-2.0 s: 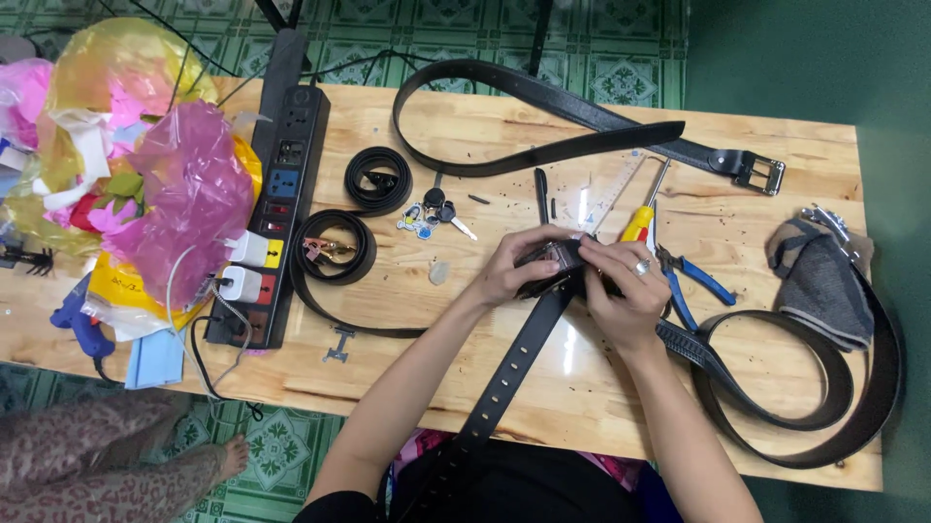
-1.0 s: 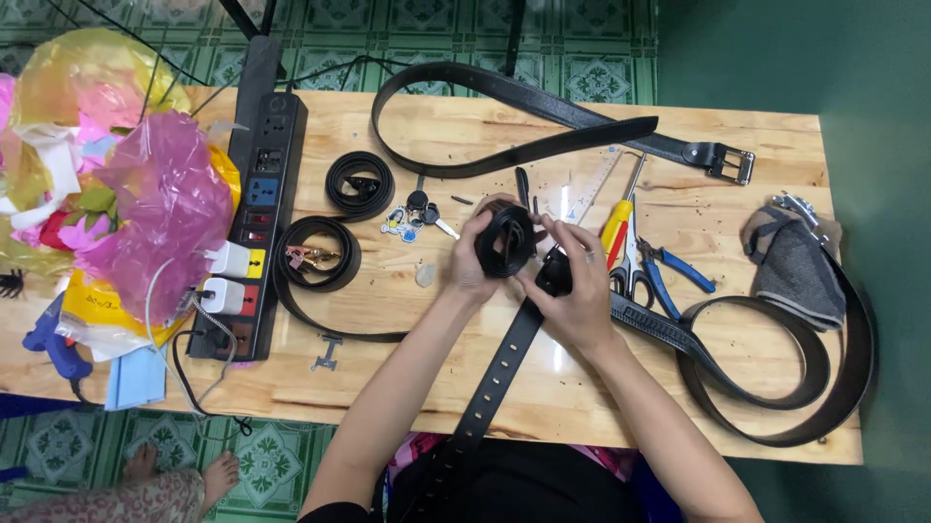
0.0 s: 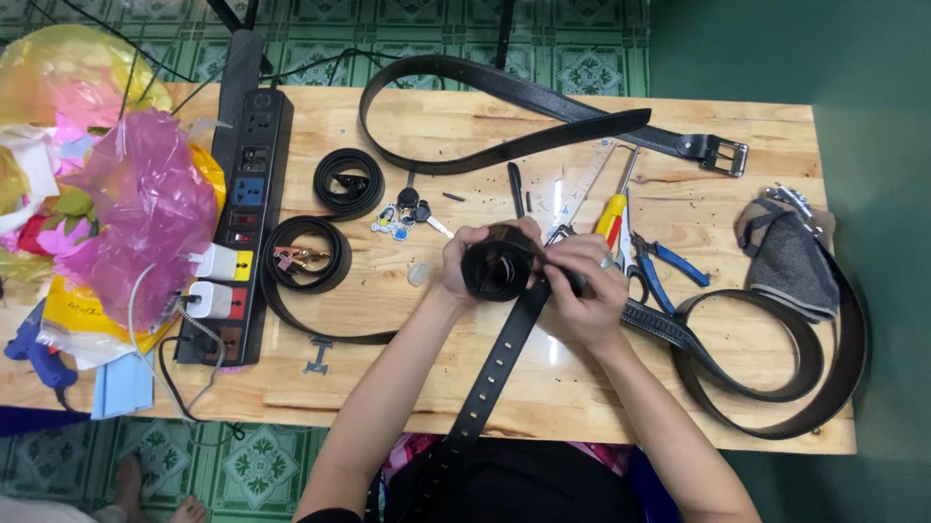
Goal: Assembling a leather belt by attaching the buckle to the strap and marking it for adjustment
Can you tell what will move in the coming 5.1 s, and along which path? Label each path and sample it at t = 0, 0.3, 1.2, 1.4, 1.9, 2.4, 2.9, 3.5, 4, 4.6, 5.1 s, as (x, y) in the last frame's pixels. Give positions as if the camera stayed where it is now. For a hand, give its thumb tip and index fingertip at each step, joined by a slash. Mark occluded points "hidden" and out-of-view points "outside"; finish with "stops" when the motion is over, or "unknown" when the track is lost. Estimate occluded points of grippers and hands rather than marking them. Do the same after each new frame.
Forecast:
coiled dark leather belt: (499, 266) (504, 271) (518, 264) (520, 266) (522, 265) (523, 268) (520, 266) (517, 265) (521, 265) (497, 249) (532, 269)
left hand: (483, 231)/(533, 236) (490, 251)/(536, 245) (500, 258)/(545, 241) (503, 269)/(547, 247) (507, 278)/(547, 249) (507, 276)/(545, 247) (508, 274)/(543, 245) (505, 272)/(538, 242) (507, 271)/(542, 242) (483, 210)/(519, 188) (524, 226)/(546, 217)
right hand: (540, 268)/(545, 257) (544, 267)/(547, 266) (556, 260)/(555, 257) (553, 263)/(556, 260) (557, 262)/(561, 261) (556, 262)/(558, 263) (555, 262)/(557, 260) (555, 262)/(554, 260) (557, 263)/(559, 261) (522, 283)/(536, 238) (507, 292)/(541, 224)

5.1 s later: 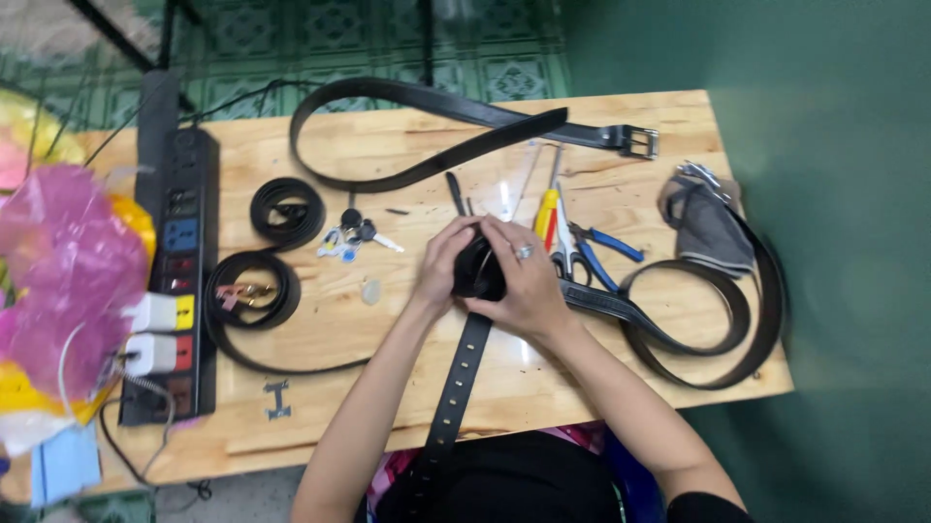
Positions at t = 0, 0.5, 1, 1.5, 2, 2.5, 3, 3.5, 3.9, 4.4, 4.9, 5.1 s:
coiled dark leather belt: (479, 267) (674, 103) (701, 133) (688, 127) (682, 127) (693, 125) stops
black pen: (455, 193) (455, 193) (455, 193) (455, 193) (455, 193) (446, 198) (471, 204) (525, 221) (518, 227) (523, 222) (510, 219) (508, 222)
left hand: (467, 229)/(487, 217) (454, 229)/(463, 217) (459, 217)/(464, 203) (450, 217)/(451, 206) (448, 214)/(450, 208) (459, 228)/(444, 197) (465, 219)/(455, 215) (471, 220)/(469, 213) (451, 220)/(443, 210) (446, 217)/(444, 215) (454, 225)/(452, 221) (451, 226)/(451, 222)
right hand: (459, 294)/(479, 223) (643, 128)/(684, 66) (679, 146)/(703, 110) (669, 150)/(700, 96) (651, 129)/(692, 80) (490, 240)/(495, 206) (486, 236)/(480, 189) (493, 226)/(509, 223) (496, 226)/(496, 232) (501, 224)/(499, 217) (489, 238)/(487, 213) (489, 238)/(485, 214)

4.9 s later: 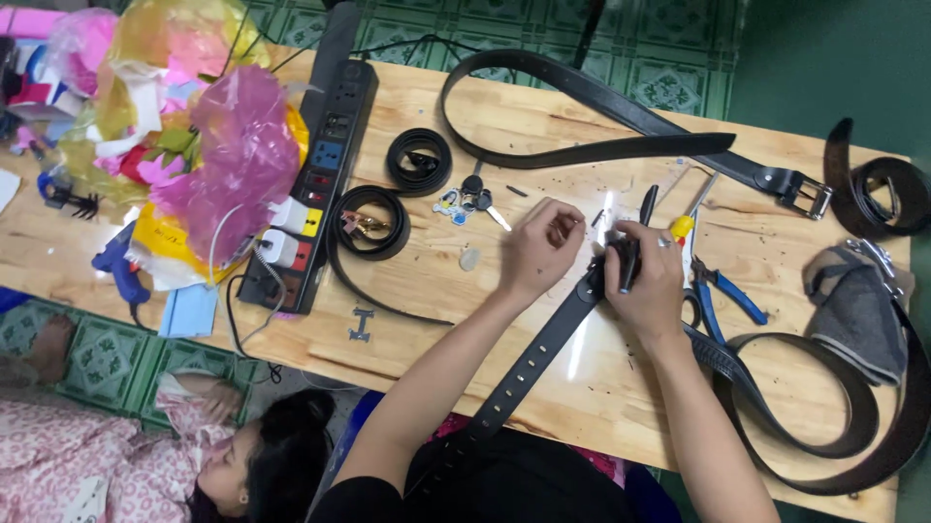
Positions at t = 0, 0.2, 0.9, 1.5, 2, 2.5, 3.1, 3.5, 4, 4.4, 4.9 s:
black pen: (639, 237) (636, 239) (631, 236) (636, 229) (657, 226) (615, 233) (578, 239) stops
long black belt with silver buckle: (484, 60) (484, 60) (484, 60) (484, 60) (484, 60) (490, 58) (488, 57) (505, 85) (505, 90) (502, 90) (496, 95)
left hand: (579, 225)/(579, 220) (577, 225)/(579, 221) (572, 233)/(578, 221) (591, 232)/(603, 229) (612, 245)/(618, 241) (568, 185)/(588, 165) (541, 165)/(553, 156) (554, 242)/(565, 244) (549, 279)/(554, 279) (516, 254)/(539, 219) (602, 327)/(602, 264)
right hand: (609, 249)/(619, 223) (610, 249)/(616, 224) (596, 259)/(621, 218) (605, 258)/(623, 213) (609, 256)/(664, 201) (595, 266)/(601, 251) (608, 264)/(602, 247) (685, 249)/(712, 198) (803, 299)/(816, 289) (682, 412)/(703, 400) (671, 398)/(675, 402)

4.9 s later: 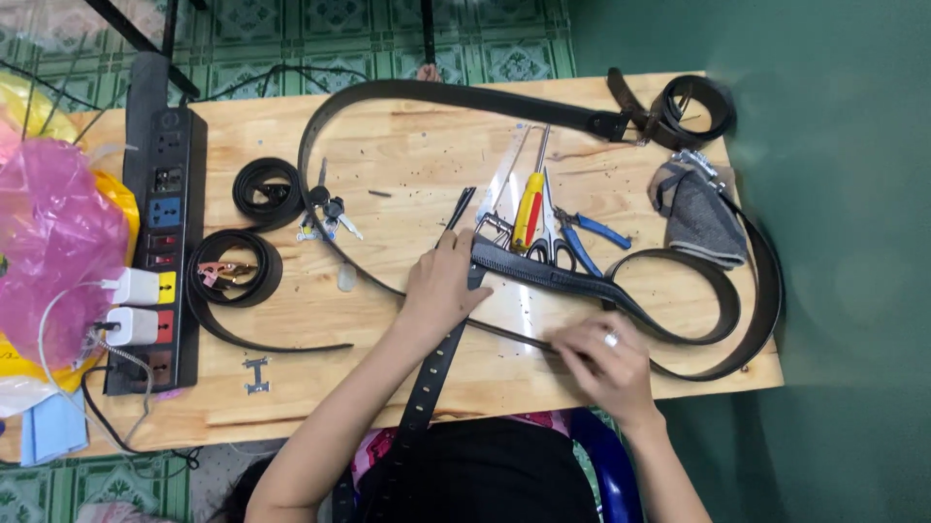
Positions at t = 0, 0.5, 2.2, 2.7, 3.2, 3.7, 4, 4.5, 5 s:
black ratchet belt with ridged track: (727, 301) (724, 307) (621, 271) stops
left hand: (487, 297)/(470, 239) (461, 273)/(443, 240) outside/(115, 513) (164, 330)/(159, 328) (169, 398)/(153, 397) (168, 405)/(143, 417) (167, 412)/(143, 420) (161, 418)/(168, 426) (128, 420)/(134, 427)
right hand: (553, 341)/(556, 343) (617, 251)/(625, 256) (535, 327)/(537, 340) (554, 306)/(558, 316) (568, 295)/(564, 299) (548, 309)/(553, 313) (558, 307)/(561, 315) (561, 306)/(565, 314) (556, 300)/(555, 305)

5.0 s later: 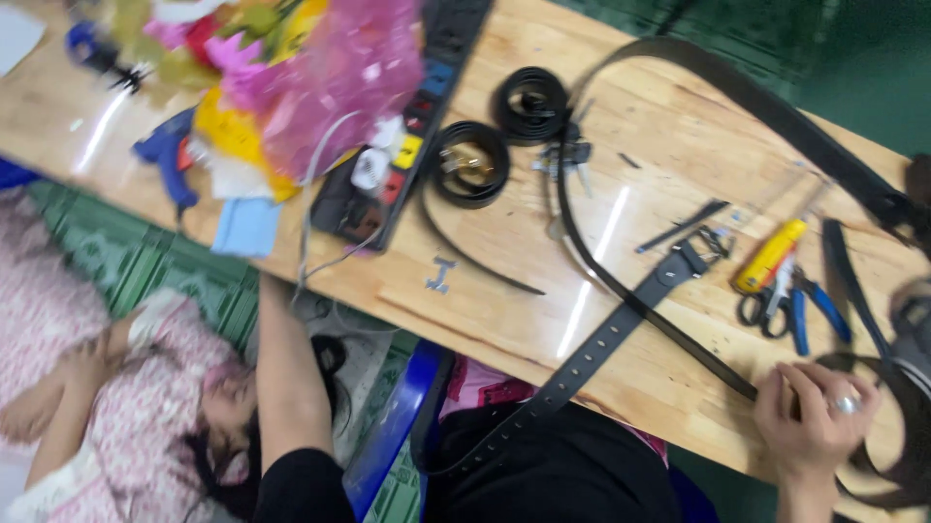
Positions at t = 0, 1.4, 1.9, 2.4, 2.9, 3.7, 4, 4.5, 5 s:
black pen: (682, 228) (696, 233) (701, 211) (748, 274) (745, 269) (742, 268) (745, 276) stops
left hand: (248, 244)/(248, 253) (704, 266)/(705, 247) (722, 234)/(721, 214) (773, 276)/(782, 264) (773, 271)/(784, 259) (768, 267)/(777, 259) (784, 275)/(791, 268) (794, 278)/(796, 274) (789, 286)/(796, 278)
right hand: (781, 367)/(779, 371) (741, 314)/(758, 285) (751, 294)/(765, 278) (785, 284)/(805, 271) (804, 282)/(815, 270) (790, 283)/(803, 268) (791, 282)/(790, 276) (784, 281)/(779, 275) (789, 286)/(793, 277)

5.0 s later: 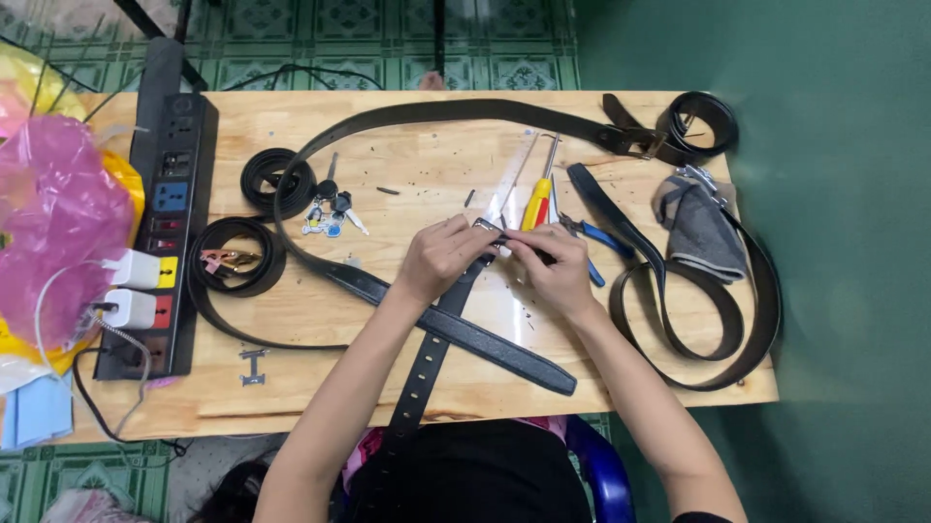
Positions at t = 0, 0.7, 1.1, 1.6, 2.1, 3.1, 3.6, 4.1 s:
left hand: (499, 243)/(500, 235) (493, 239)/(497, 223) (494, 245)/(502, 221) (496, 244)/(498, 225) (500, 249)/(509, 218) (498, 248)/(504, 230) (497, 251)/(508, 219) (500, 253)/(509, 229)

